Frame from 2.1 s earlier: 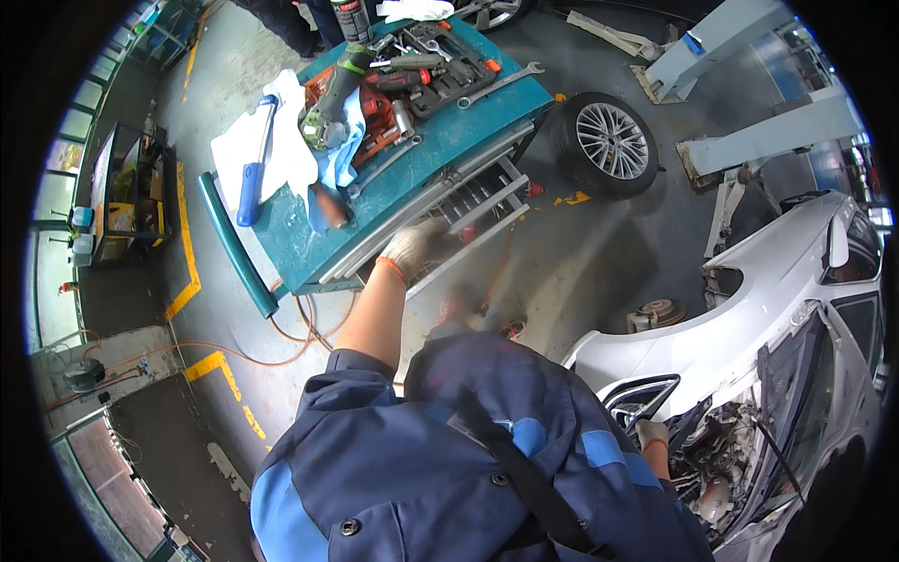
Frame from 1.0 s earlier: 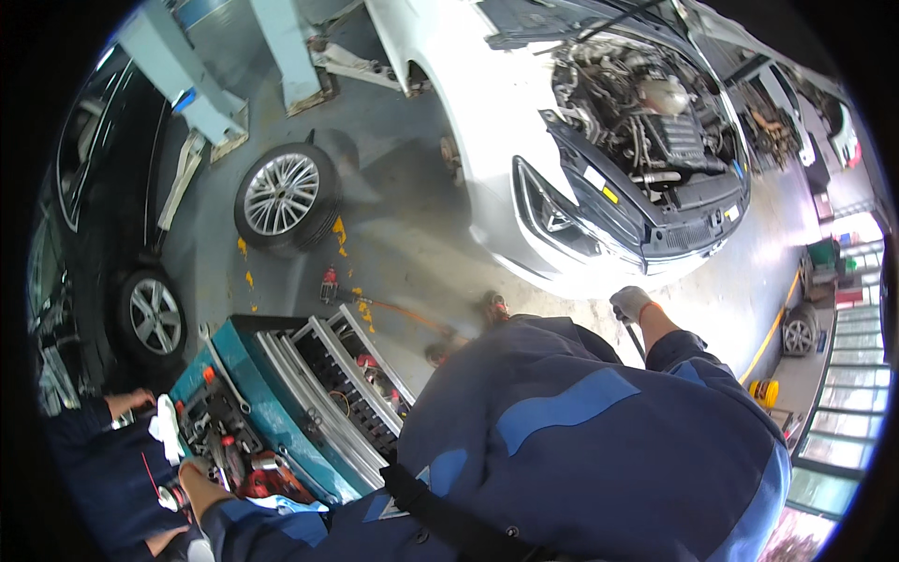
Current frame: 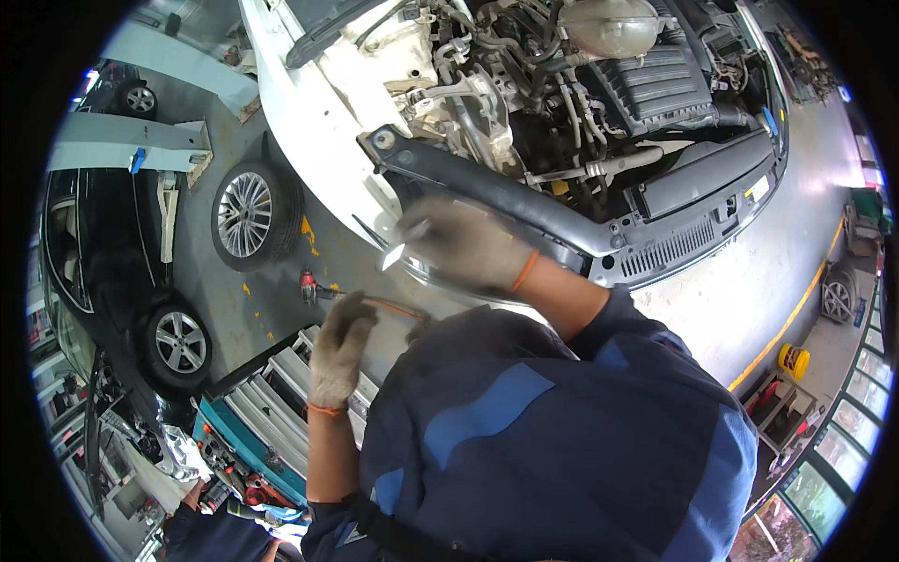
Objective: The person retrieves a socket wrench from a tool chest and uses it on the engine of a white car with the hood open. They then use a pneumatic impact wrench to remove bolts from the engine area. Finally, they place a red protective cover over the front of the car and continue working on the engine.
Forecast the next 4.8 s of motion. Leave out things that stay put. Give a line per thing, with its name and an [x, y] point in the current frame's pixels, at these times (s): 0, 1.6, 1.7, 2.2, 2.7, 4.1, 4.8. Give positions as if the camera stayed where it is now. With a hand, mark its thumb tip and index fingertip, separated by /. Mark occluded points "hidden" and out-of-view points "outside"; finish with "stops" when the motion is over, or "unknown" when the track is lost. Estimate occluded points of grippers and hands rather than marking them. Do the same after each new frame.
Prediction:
tool chest drawer with socket set: [267, 426] [267, 426] [267, 426] [267, 426] [307, 444] [326, 412] [329, 412]
long chrome deep socket: [399, 250] hidden hidden hidden hidden [310, 394] [327, 379]
left hand: [362, 320]/[362, 299] [395, 433]/[400, 435] [399, 431]/[405, 434] [407, 441]/[416, 441] [368, 446]/[376, 439] [431, 413]/[428, 406] [439, 432]/[440, 415]
right hand: [408, 249]/[405, 228] [512, 112]/[509, 99] [517, 106]/[516, 94] [516, 89]/[524, 84] [533, 45]/[552, 38] [317, 382]/[315, 373] [328, 369]/[322, 370]

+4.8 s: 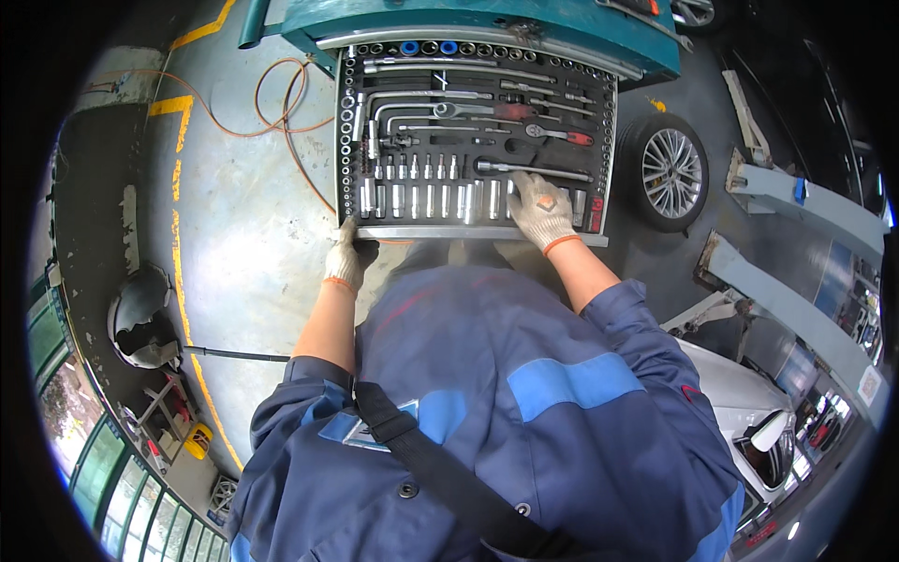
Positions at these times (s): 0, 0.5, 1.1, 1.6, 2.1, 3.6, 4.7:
large red-handled ratchet: [480, 111] [473, 109] [433, 259] [529, 246] [545, 152] stops
chrome bit socket: hidden hidden [403, 254] hidden hidden [365, 187] [366, 187]
left hand: [346, 217]/[361, 220] [358, 242]/[369, 249] [403, 225]/[416, 227] [379, 232]/[391, 241] [413, 218]/[416, 230] [381, 200]/[388, 200] [351, 204]/[367, 204]
right hand: [513, 200]/[518, 180] [476, 122]/[474, 102] [408, 262]/[424, 252] [510, 232]/[516, 232] [529, 150]/[531, 139] [605, 92]/[616, 93] [612, 101]/[621, 90]

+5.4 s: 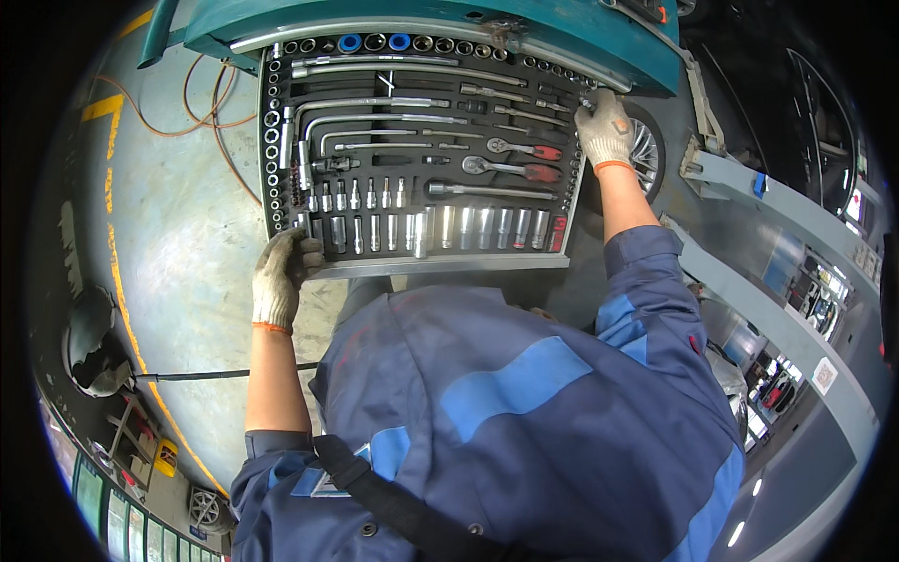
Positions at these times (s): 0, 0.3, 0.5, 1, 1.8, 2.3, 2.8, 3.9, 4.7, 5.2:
short chrome extension bar: [493, 93] [493, 93] [493, 93] [493, 93] [493, 93] [493, 93] [493, 93] [493, 92] [482, 102] [427, 117]
left hand: [285, 236]/[302, 231] [284, 235]/[302, 231] [283, 235]/[301, 232] [283, 235]/[301, 230] [284, 235]/[303, 231] [284, 236]/[303, 231] [283, 235]/[302, 232] [289, 232]/[308, 229] [291, 232]/[308, 228] [308, 252]/[324, 245]
right hand: [582, 106]/[591, 98] [576, 112]/[584, 104] [584, 106]/[596, 105] [572, 103]/[589, 96] [581, 112]/[594, 100] [589, 112]/[602, 105] [588, 104]/[594, 96] [518, 90]/[515, 83] [478, 108]/[491, 111] [431, 134]/[444, 129]

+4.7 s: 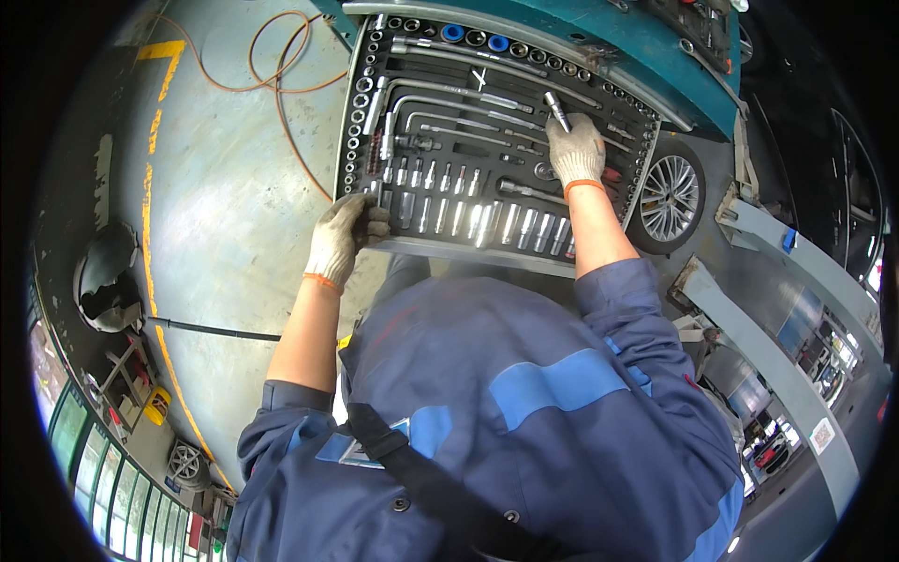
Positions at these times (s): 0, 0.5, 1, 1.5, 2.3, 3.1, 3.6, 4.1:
short chrome extension bar: [559, 115] [518, 111] [464, 256] [420, 328] [506, 286] [556, 284] [589, 283] [582, 315]
chrome bit socket: [374, 190] hidden hidden hidden [364, 218] [450, 229] [526, 243] [548, 285]
left hand: [356, 199]/[372, 199] [372, 221]/[386, 218] [391, 260]/[410, 273] [381, 303]/[392, 275] [375, 226]/[361, 208] [361, 204]/[341, 192] [512, 238]/[515, 225] [527, 285]/[536, 270]
right hand: [552, 120]/[562, 126] [514, 134]/[524, 132] [432, 287]/[433, 281] [394, 358]/[378, 343] [497, 297]/[495, 281] [551, 266]/[546, 247] [592, 297]/[593, 276] [585, 326]/[582, 304]

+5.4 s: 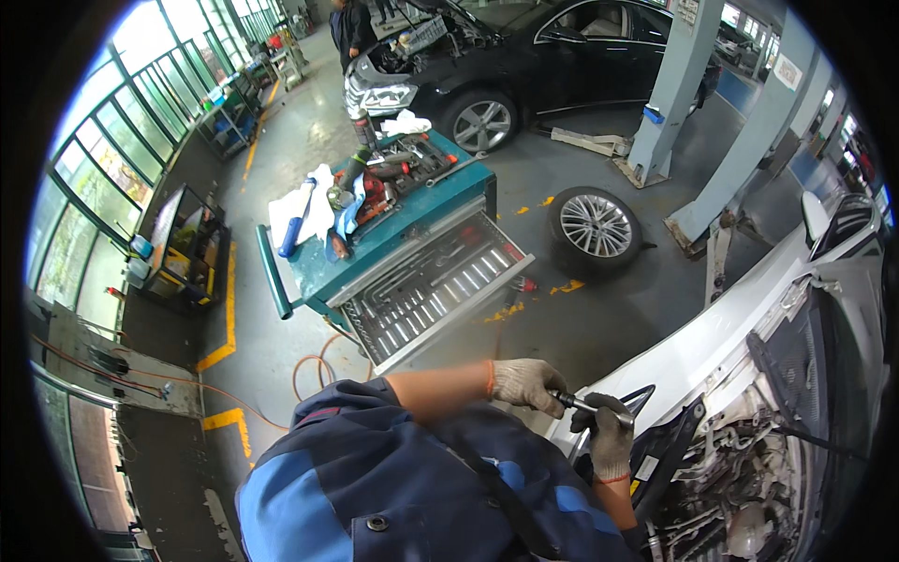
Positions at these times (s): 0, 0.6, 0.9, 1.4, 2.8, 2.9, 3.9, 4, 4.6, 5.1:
tool chest drawer with socket set: [433, 291] [433, 291] [433, 291] [433, 291] [433, 291] [433, 291] [434, 294] [435, 294] [427, 205] [427, 205]
short chrome extension bar: [597, 410] [602, 401] [590, 392] [630, 439] hidden hidden hidden hidden hidden hidden
chrome bit socket: [565, 399] [571, 390] [562, 377] [614, 413] hidden hidden hidden hidden hidden hidden
left hand: [556, 415]/[555, 405] [561, 407]/[565, 398] [549, 384]/[560, 379] [507, 345]/[499, 347] [414, 399]/[408, 403] [413, 399]/[407, 402] [459, 371]/[458, 361] [458, 369]/[458, 359] [434, 134]/[416, 119] [475, 176]/[467, 171]
right hand: [602, 409]/[586, 400] [607, 398]/[595, 391] [605, 396]/[603, 392] [641, 453]/[645, 449] [714, 470]/[721, 476] [716, 469]/[726, 476] [575, 359]/[581, 355] [574, 356]/[580, 353] [586, 305]/[587, 303] [595, 306]/[596, 307]

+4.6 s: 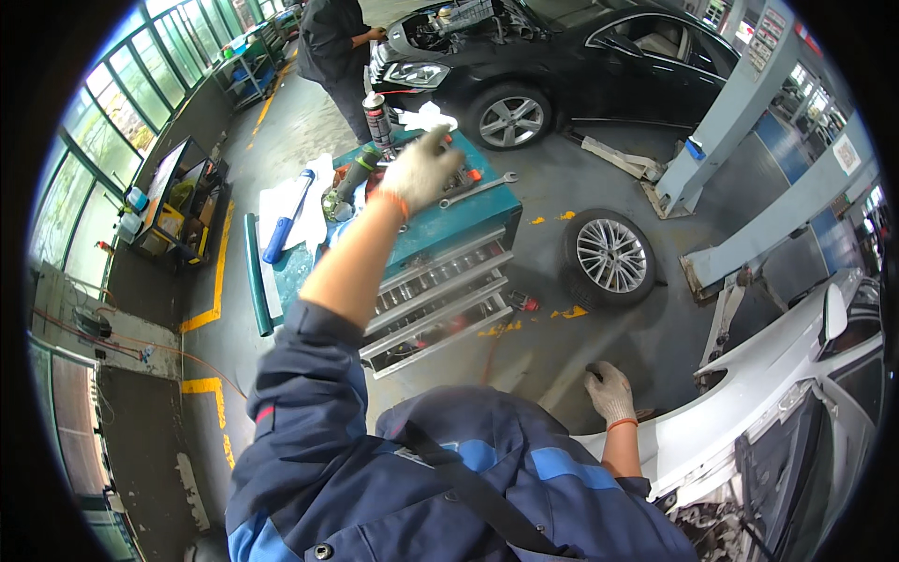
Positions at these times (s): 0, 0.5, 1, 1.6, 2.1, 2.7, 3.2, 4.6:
left hand: [461, 154]/[441, 126] [499, 205]/[491, 193] [483, 245]/[501, 228] [483, 240]/[483, 213] [470, 231]/[454, 213] [455, 228]/[438, 221] [431, 241]/[410, 232] [522, 222]/[521, 210]
right hand: [590, 374]/[591, 368] [598, 372]/[599, 370] [566, 421]/[570, 420] [565, 440]/[565, 437] [602, 378]/[602, 384] [612, 359]/[608, 363] [607, 372]/[604, 371] [487, 472]/[476, 475]

